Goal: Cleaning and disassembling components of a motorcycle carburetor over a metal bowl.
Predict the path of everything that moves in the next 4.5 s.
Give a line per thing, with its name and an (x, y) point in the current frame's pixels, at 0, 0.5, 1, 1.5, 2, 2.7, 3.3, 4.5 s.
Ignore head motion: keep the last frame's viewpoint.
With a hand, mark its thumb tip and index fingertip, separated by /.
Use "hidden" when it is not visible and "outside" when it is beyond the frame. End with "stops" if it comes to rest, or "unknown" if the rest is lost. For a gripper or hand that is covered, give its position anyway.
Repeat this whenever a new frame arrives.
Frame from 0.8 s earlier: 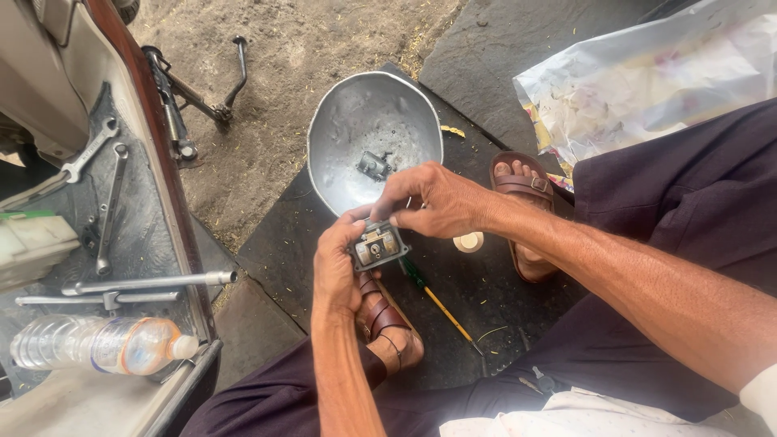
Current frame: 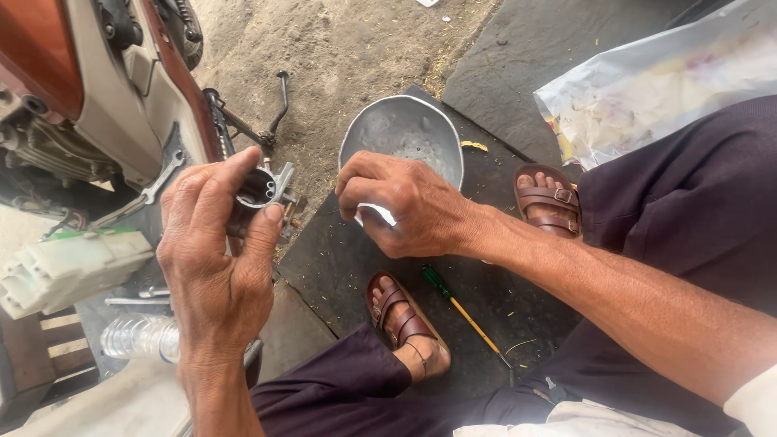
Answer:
grey metal carburetor body with floats: (262, 198) (276, 204) (290, 206) (296, 221) (315, 220) (315, 223) (330, 223) (314, 249)
left hand: (274, 208)/(249, 155) (285, 212)/(264, 164) (293, 216)/(273, 168) (266, 212)/(267, 181) (282, 226)/(302, 191) (298, 242)/(309, 198) (320, 214)/(333, 217) (280, 229)/(311, 228)
right hand: (361, 216)/(354, 213) (361, 213)/(338, 208) (363, 222)/(344, 216) (363, 212)/(353, 211) (367, 228)/(332, 166) (348, 237)/(334, 212) (346, 248)/(336, 246) (341, 346)/(338, 258)

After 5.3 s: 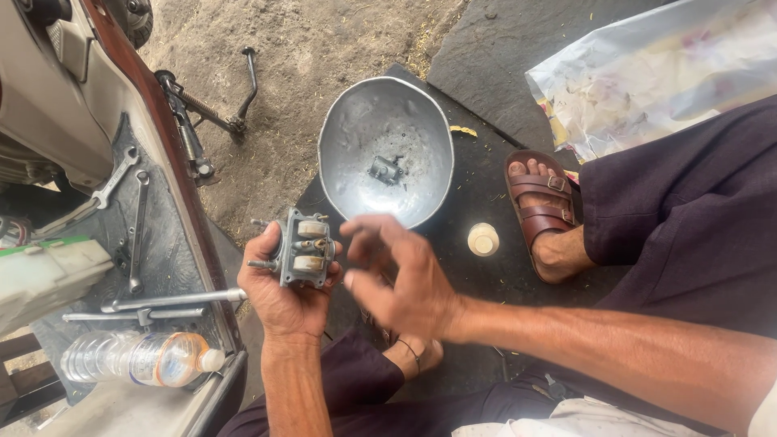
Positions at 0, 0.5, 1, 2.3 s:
left hand: (266, 227)/(298, 226) (285, 227)/(317, 228) (283, 226)/(313, 228) (277, 235)/(296, 236)
right hand: (351, 286)/(340, 231) (374, 236)/(330, 225) (371, 239)/(333, 226) (369, 249)/(342, 224)

